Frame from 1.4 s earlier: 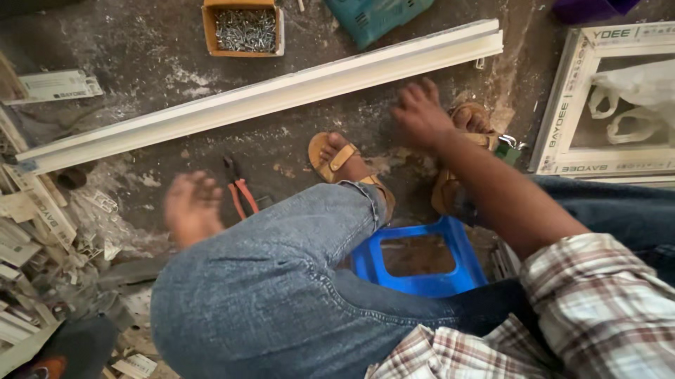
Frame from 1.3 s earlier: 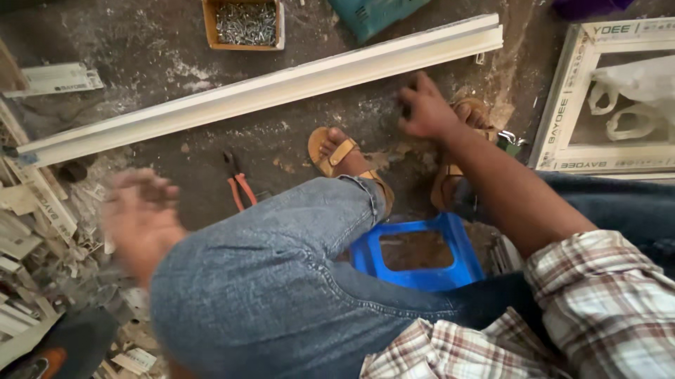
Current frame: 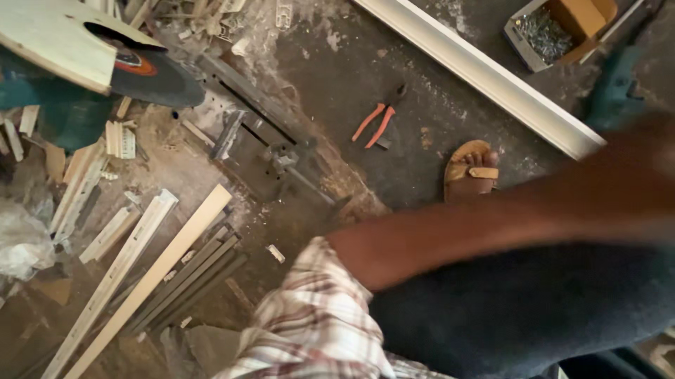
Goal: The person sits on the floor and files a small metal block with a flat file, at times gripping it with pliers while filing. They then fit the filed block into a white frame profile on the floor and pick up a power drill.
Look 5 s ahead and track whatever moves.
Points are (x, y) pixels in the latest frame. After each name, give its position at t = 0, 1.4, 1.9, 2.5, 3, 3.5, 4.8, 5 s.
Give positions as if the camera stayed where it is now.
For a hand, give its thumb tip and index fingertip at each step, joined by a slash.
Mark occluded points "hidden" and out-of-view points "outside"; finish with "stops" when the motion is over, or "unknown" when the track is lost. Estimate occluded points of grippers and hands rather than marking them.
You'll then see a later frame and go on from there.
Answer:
right hand: (551, 209)/(556, 196) outside outside outside outside outside outside outside

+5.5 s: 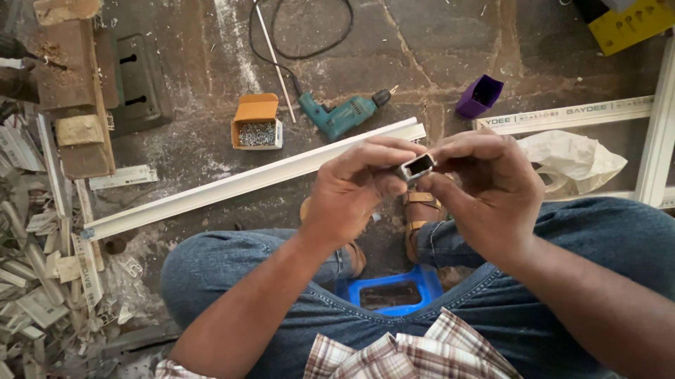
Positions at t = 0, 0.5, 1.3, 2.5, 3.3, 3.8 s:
short grey metal channel piece: (409, 171) (399, 162) (410, 181) (386, 169) (401, 187) (400, 174)
short grey metal channel piece: (421, 166) (407, 163) (414, 172) (469, 164) (437, 197) (463, 217)
left hand: (404, 189)/(408, 161) (381, 154)/(386, 137) (388, 193)/(384, 173) (401, 187)/(395, 149) (398, 181)/(402, 169) (396, 179)/(401, 161)
right hand: (427, 178)/(452, 151) (409, 209)/(414, 162) (411, 210)/(425, 182) (526, 113)/(467, 136) (406, 219)/(396, 186) (430, 197)/(415, 175)

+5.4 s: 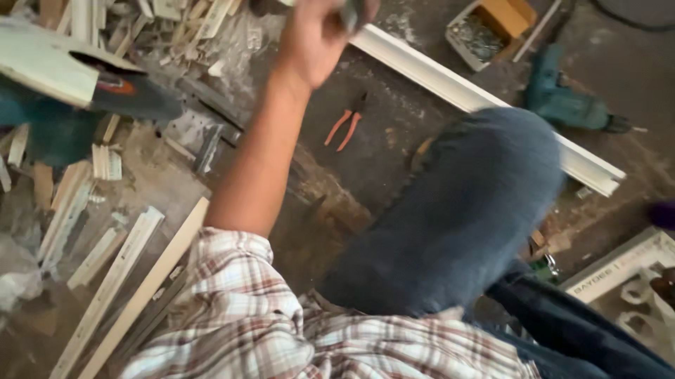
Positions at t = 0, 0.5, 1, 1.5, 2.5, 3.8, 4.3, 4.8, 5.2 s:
orange-handled pliers: (351, 117) (353, 118) (371, 61) outside outside (606, 239) (605, 242) (597, 239) (619, 252)
short grey metal channel piece: (351, 15) (347, 53) (344, 81) (659, 39) (644, 102) outside outside outside outside
short grey metal channel piece: hidden hidden (604, 228) (637, 236) (632, 284) hidden hidden hidden (614, 312)
left hand: (350, 19)/(344, 2) (362, 143)/(338, 121) (366, 89)/(365, 89) outside (657, 108)/outside outside outside outside outside
right hand: (643, 225)/(636, 220) (655, 252)/(651, 270) (618, 198)/(599, 194) outside/(636, 184) outside (579, 334)/(584, 229) (577, 333)/(581, 234) (556, 312)/(564, 253) (600, 344)/(585, 272)

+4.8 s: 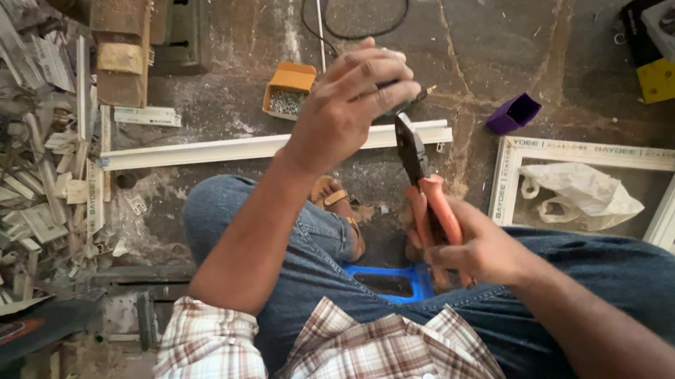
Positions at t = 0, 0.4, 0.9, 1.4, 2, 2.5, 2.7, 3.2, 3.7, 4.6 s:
orange-handled pliers: (425, 187) (436, 188) (434, 206) (432, 179) (448, 186) (447, 190) (449, 189) (437, 189) (431, 199) (445, 202)
short grey metal channel piece: (392, 103) (402, 92) (428, 100) (385, 68) (404, 92) (400, 100) (399, 99) (374, 89) (395, 79) (400, 117)
short grey metal channel piece: hidden (450, 234) (458, 254) (472, 259) (480, 252) (480, 256) (484, 251) (474, 252) (466, 253) (478, 256)
left hand: (390, 92)/(419, 87) (395, 97)/(417, 67) (399, 114)/(430, 88) (387, 77)/(404, 61) (387, 96)/(401, 98) (385, 100)/(409, 93) (388, 100)/(412, 94) (360, 70)/(376, 95) (382, 85)/(403, 70) (401, 119)/(418, 115)
right hand: (429, 260)/(409, 213) (458, 263)/(416, 220) (462, 285)/(417, 243) (469, 239)/(415, 195) (494, 277)/(418, 211) (498, 280)/(416, 215) (498, 274)/(427, 226) (449, 250)/(436, 203) (466, 281)/(418, 230) (480, 286)/(425, 238)

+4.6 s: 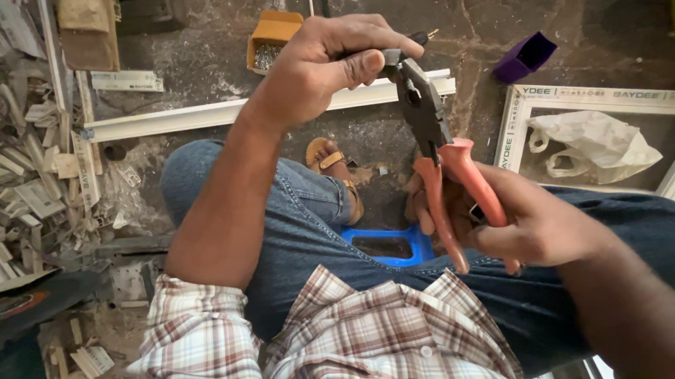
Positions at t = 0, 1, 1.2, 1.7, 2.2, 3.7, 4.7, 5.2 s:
orange-handled pliers: (441, 158) (448, 134) (439, 143) (407, 164) (404, 179) (415, 164) (434, 131) (435, 113)
short grey metal channel piece: (388, 60) (360, 10) (356, 7) (358, 19) (375, 26) (407, 70) (353, 53) (352, 79)
short grey metal channel piece: (477, 215) (465, 234) (464, 237) hidden hidden hidden hidden hidden
left hand: (389, 62)/(409, 57) outside outside (341, 20)/outside (357, 23)/outside (398, 89)/(424, 38) (376, 90)/(331, 42) (359, 97)/(363, 49)
right hand: (477, 247)/(419, 198) (455, 216)/(417, 168) (446, 193)/(416, 157) (434, 240)/(385, 193) (442, 267)/(386, 200) (434, 244)/(412, 207) (435, 159)/(442, 125) (438, 146)/(458, 104)

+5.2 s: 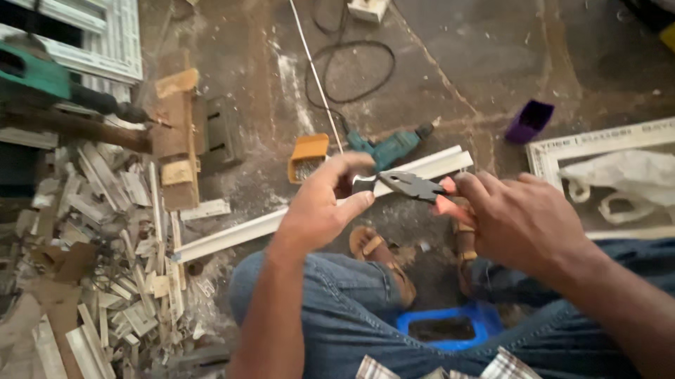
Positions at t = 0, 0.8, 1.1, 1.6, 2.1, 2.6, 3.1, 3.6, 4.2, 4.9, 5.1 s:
orange-handled pliers: (441, 196) (439, 227) (436, 248) (445, 222) (450, 248) (454, 256) (448, 266) (459, 266) (450, 263) (424, 250) (428, 247)
short grey metal channel piece: (363, 185) (355, 194) (357, 191) (378, 170) (370, 184) (363, 192) (367, 204) (372, 212) (336, 159) (329, 151) (329, 143)
short grey metal channel piece: hidden hidden hidden hidden (514, 290) (515, 309) (520, 312) (525, 315) (511, 311) (498, 307) (502, 304)
left hand: (372, 197)/(367, 161) (379, 176)/(363, 177) (364, 160)/(353, 174) (388, 169)/(381, 161) (375, 184)/(365, 175) (374, 162)/(364, 175) (383, 170)/(371, 184) (383, 175)/(373, 191) (350, 149)/(342, 160) (311, 143)/(344, 135) (306, 145)/(341, 127)
right hand: (452, 223)/(458, 185) (486, 297)/(445, 245) (515, 319)/(443, 272) (488, 283)/(438, 239) (529, 316)/(448, 277) (538, 336)/(446, 284) (537, 337)/(437, 289) (543, 346)/(460, 295) (489, 311)/(478, 287) (462, 280)/(420, 260) (465, 280)/(422, 258)

